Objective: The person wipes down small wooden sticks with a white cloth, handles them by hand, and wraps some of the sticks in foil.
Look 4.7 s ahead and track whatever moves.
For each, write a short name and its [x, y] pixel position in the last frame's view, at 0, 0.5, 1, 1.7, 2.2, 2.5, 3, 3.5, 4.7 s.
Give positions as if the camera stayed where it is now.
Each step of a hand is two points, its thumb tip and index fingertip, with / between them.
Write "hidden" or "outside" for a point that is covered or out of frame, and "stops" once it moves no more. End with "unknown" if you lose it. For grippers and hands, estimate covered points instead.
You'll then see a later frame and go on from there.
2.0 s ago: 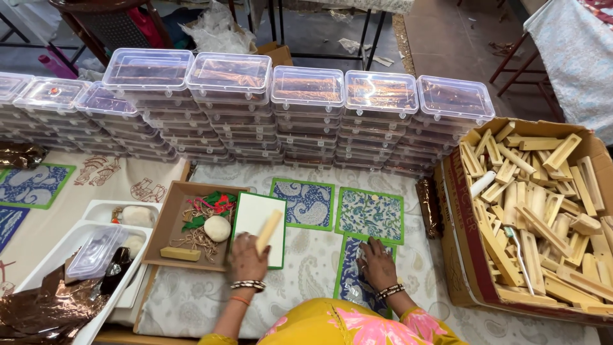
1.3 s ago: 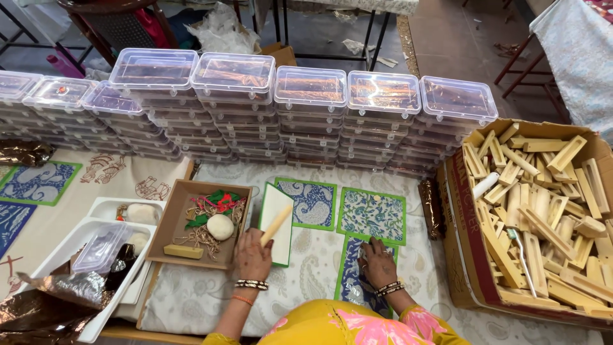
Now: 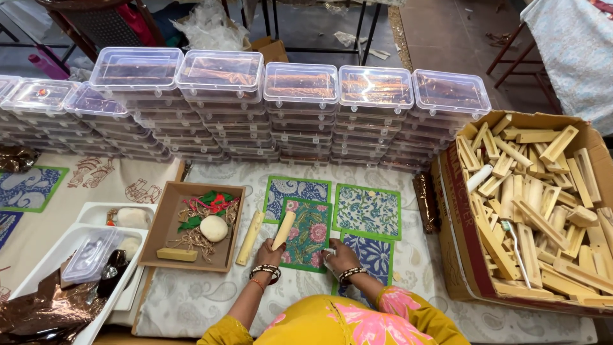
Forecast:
small wooden stick: [284, 230] [273, 247] [277, 245] [285, 247] [275, 244] [267, 241] [266, 242] [262, 244] [292, 241]
green mat with pink flowers: [305, 235] [295, 250] [296, 251] [307, 251] [307, 257] [294, 259] [292, 263] [291, 263] [296, 264]
dark blue floral mat: [362, 269] [362, 266] [362, 271] [330, 263] [316, 272] [337, 264] [351, 266] [358, 267] [352, 266]
small white cloth: [328, 253] [341, 273] [389, 278] [357, 266] [345, 267] [364, 260] [379, 264] [386, 265] [373, 254]
left hand: [284, 244]/[276, 249] [273, 263]/[264, 265] [275, 265]/[267, 253] [289, 267]/[278, 257] [287, 265]/[275, 259] [274, 263]/[264, 257] [272, 261]/[261, 255] [273, 260]/[261, 261] [284, 255]/[283, 240]
right hand: [324, 252]/[329, 241] [339, 275]/[341, 264] [387, 276]/[399, 265] [352, 268]/[363, 259] [337, 270]/[339, 263] [356, 263]/[360, 254] [373, 264]/[380, 255] [379, 265]/[386, 257] [370, 259]/[376, 243]

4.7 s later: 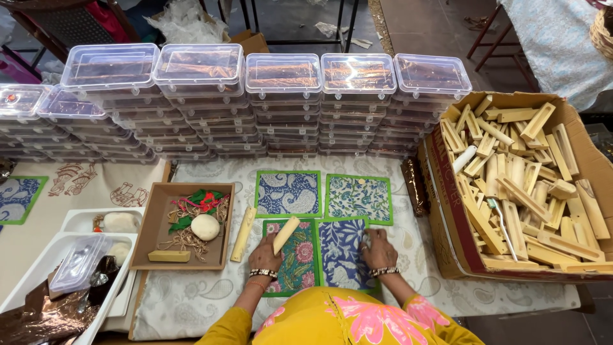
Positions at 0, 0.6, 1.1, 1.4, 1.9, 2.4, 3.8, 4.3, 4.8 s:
small wooden stick: [284, 235] [300, 230] [293, 228] [294, 233] [294, 235] [303, 243] [308, 260] [314, 255] [315, 254]
green mat with pink flowers: [290, 258] [281, 260] [283, 262] [277, 263] [275, 263] stops
dark blue floral mat: [345, 255] [337, 238] [342, 256] [329, 261] stops
small white cloth: [365, 241] [359, 241] [353, 244] [350, 246] [344, 250] [322, 262] [320, 270] [327, 267] [328, 263]
cream-colored round ball: [205, 226] [205, 226] [205, 226] [205, 226] [205, 226] [205, 226] [205, 226] [271, 222] [270, 228]
left hand: [277, 250]/[275, 235] [296, 246]/[291, 231] [295, 243]/[286, 231] [295, 244]/[289, 236] [296, 248]/[291, 245] [300, 251]/[299, 249] [218, 233]/[196, 217] [285, 232]/[266, 208] [284, 240]/[270, 214]
right hand: [362, 246]/[367, 230] [352, 247]/[365, 226] [359, 267]/[372, 249] [348, 269]/[358, 248] [344, 262]/[348, 241] [315, 262]/[319, 248] [320, 249]/[317, 254] [326, 247]/[322, 248] [327, 245]/[324, 248]

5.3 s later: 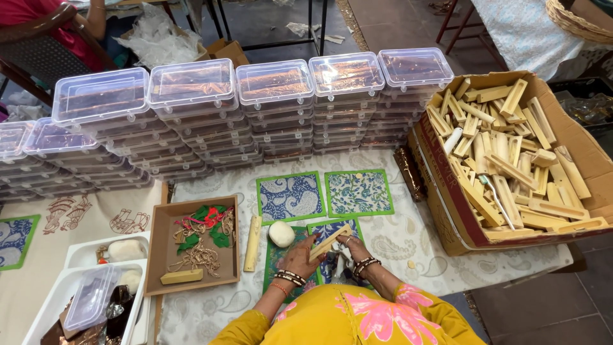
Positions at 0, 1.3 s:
small wooden stick: [329, 242] [331, 215]
small white cloth: [342, 255] [314, 234]
left hand: [324, 253]/[317, 233] [320, 224]/[327, 226]
right hand: [340, 236]/[335, 238] [328, 230]/[328, 213]

